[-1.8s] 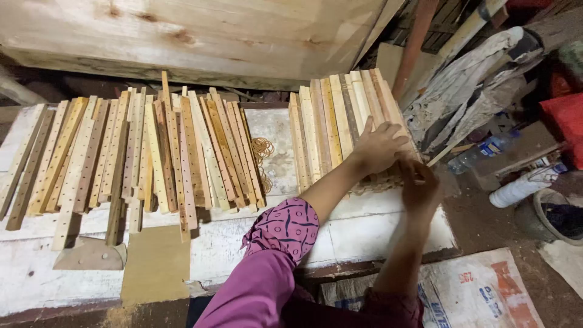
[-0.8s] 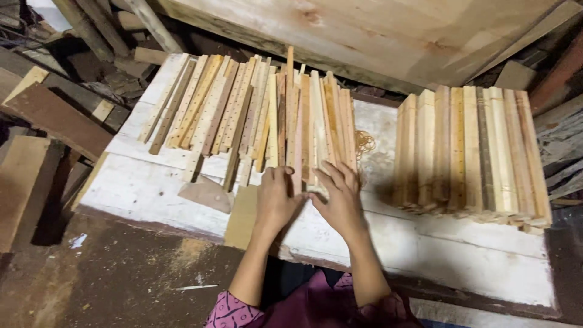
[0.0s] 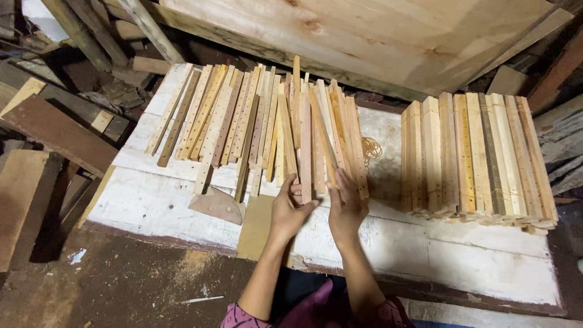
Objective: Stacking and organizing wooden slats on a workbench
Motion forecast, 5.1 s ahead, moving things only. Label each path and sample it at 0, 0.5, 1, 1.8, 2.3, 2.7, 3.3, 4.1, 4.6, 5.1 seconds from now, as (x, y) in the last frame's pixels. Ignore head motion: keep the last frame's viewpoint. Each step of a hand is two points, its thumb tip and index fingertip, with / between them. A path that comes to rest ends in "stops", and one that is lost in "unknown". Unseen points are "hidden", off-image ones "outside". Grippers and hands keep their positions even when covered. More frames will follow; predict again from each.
bundle of pink and tan drilled slats: (306, 148) (316, 158) (342, 185) (298, 188) (296, 187) (297, 190) (293, 209) (303, 238) (285, 244) (316, 171)
thin tan rubber band: hidden hidden hidden hidden hidden (370, 160) (372, 186) (361, 235) (353, 230) hidden
left hand: (317, 208)/(293, 177) (315, 193)/(316, 193) (273, 214)/(279, 204) (339, 186)/(331, 171) (337, 183)/(331, 170) (339, 185)/(334, 172) (338, 203)/(332, 188) (367, 251)/(364, 231) (352, 246)/(347, 229) (340, 171)/(347, 168)
right hand: (332, 184)/(336, 174) (327, 204)/(320, 199) (391, 167)/(418, 143) (384, 171)/(386, 154) (373, 156)/(372, 153) (374, 159)/(375, 153) (380, 186)/(384, 178) (384, 226)/(368, 207) (362, 240)/(368, 215) (347, 245)/(347, 236)

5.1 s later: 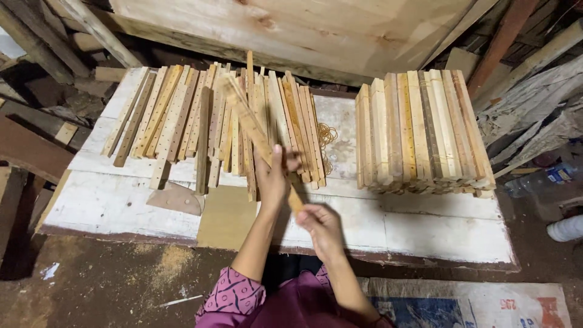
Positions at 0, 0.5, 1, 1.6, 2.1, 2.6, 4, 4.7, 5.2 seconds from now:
bundle of pink and tan drilled slats: (261, 143) (299, 170) (257, 189) (248, 177) (251, 178) (264, 184) (268, 182) (520, 123) (487, 119)
thin tan rubber band: hidden hidden hidden (326, 132) (327, 140) (324, 166) (329, 194) hidden hidden
left hand: (277, 137)/(289, 137) (310, 177)/(296, 165) (301, 174)/(293, 160) (291, 164)/(285, 154) (293, 165)/(282, 157) (307, 177)/(299, 166) (322, 202)/(312, 191) (515, 165)/(534, 144) (500, 162)/(494, 145)
right hand: (302, 212)/(303, 205) (341, 130)/(367, 110) (314, 151)/(325, 142) (328, 135)/(325, 130) (332, 133)/(332, 123) (322, 168)/(327, 149) (343, 204)/(348, 190) (519, 172)/(528, 177) (521, 161)/(507, 154)

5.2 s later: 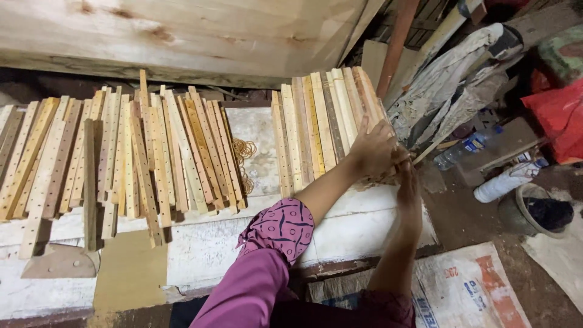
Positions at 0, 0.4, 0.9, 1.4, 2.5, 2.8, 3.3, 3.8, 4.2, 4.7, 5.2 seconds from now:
bundle of pink and tan drilled slats: (378, 117) (379, 114) (385, 106) (382, 114) (385, 115) (384, 116) (385, 117) (396, 127) (405, 136) (385, 119) (379, 116)
left hand: (399, 155)/(393, 139) (400, 149)/(394, 130) (387, 160)/(390, 134) (399, 165)/(393, 136) (414, 162)/(404, 139) (416, 166)/(409, 142) (417, 165)/(408, 133) (390, 136)/(381, 119) (379, 139)/(369, 120) (372, 143)/(362, 121) (369, 153)/(360, 127)
right hand: (406, 158)/(399, 149) (402, 149)/(399, 136) (393, 146)/(393, 130) (397, 149)/(400, 140) (403, 137)/(404, 154) (410, 132)/(397, 148) (413, 139)/(402, 148) (416, 152)/(408, 143) (411, 144)/(401, 145) (380, 145)/(390, 123) (381, 144)/(390, 125)

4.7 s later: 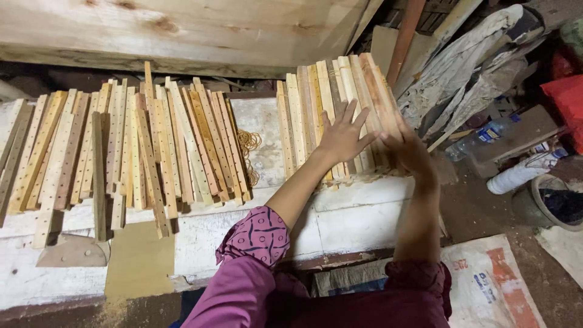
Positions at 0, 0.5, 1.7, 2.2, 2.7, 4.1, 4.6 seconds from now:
bundle of pale drilled slats: hidden hidden hidden (129, 164) (137, 154) (184, 234) (183, 242)
left hand: (376, 135)/(366, 112) (372, 145)/(363, 118) (162, 198)/(137, 182) (129, 204)/(115, 187) (148, 208)/(132, 202) (153, 255)/(148, 240) (224, 236)/(226, 218)
right hand: (385, 136)/(395, 114) (385, 135)/(396, 115) (177, 188)/(179, 164) (171, 210)/(146, 181) (148, 197)/(166, 176) (242, 208)/(262, 185) (248, 217)/(260, 197)

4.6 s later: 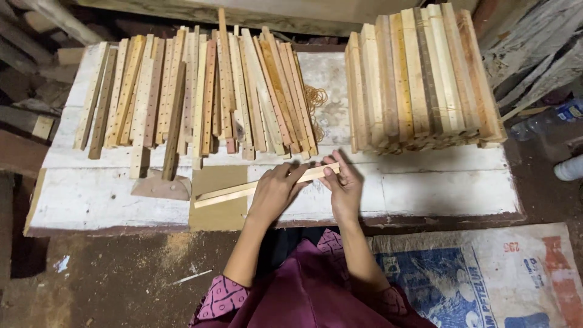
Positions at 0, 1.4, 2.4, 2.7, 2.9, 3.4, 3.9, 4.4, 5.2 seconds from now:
bundle of pale drilled slats: (268, 185) (244, 192) (257, 191) (253, 196) (253, 195) (249, 211) (245, 150) (275, 138) (253, 189)
thin tan rubber band: hidden (316, 137) (311, 162) (293, 184) (326, 172) (294, 174) (307, 170) hidden hidden
left hand: (307, 182)/(308, 166) (285, 178)/(281, 164) (294, 182)/(290, 166) (287, 170)/(282, 154) (295, 178)/(291, 161) (287, 192)/(283, 178) (290, 157)/(236, 141) (276, 149)/(273, 133) (284, 184)/(280, 169)
right hand: (327, 168)/(338, 150) (317, 138)/(316, 127) (306, 163)/(306, 153) (334, 202)/(312, 216) (353, 165)/(338, 150) (323, 170)/(321, 141) (322, 176)/(327, 161) (308, 198)/(305, 184) (313, 143)/(314, 139)

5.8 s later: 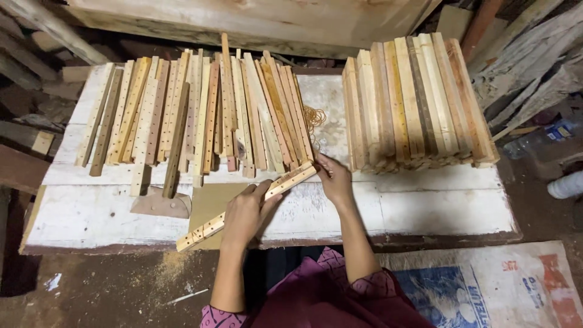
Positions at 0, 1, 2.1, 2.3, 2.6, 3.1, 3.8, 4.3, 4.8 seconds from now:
bundle of pale drilled slats: (247, 207) (246, 211) (246, 212) (251, 213) (241, 209) (251, 223) (254, 214) (438, 190) (434, 183)
thin tan rubber band: (316, 166) (306, 197) (322, 179) (299, 194) (277, 198) (300, 213) hidden hidden hidden
left hand: (277, 200)/(270, 187) (276, 200)/(268, 188) (280, 207)/(270, 192) (286, 210)/(276, 196) (276, 193)/(265, 182) (294, 222)/(286, 208) (300, 220)/(291, 209) (392, 189)/(398, 181) (387, 181)/(390, 177)
right hand: (318, 169)/(319, 156) (311, 186)/(316, 179) (330, 183)/(338, 175) (306, 200)/(312, 173) (314, 226)/(303, 238) (320, 202)/(315, 180) (330, 216)/(333, 192) (475, 198)/(480, 185) (483, 199)/(480, 196)

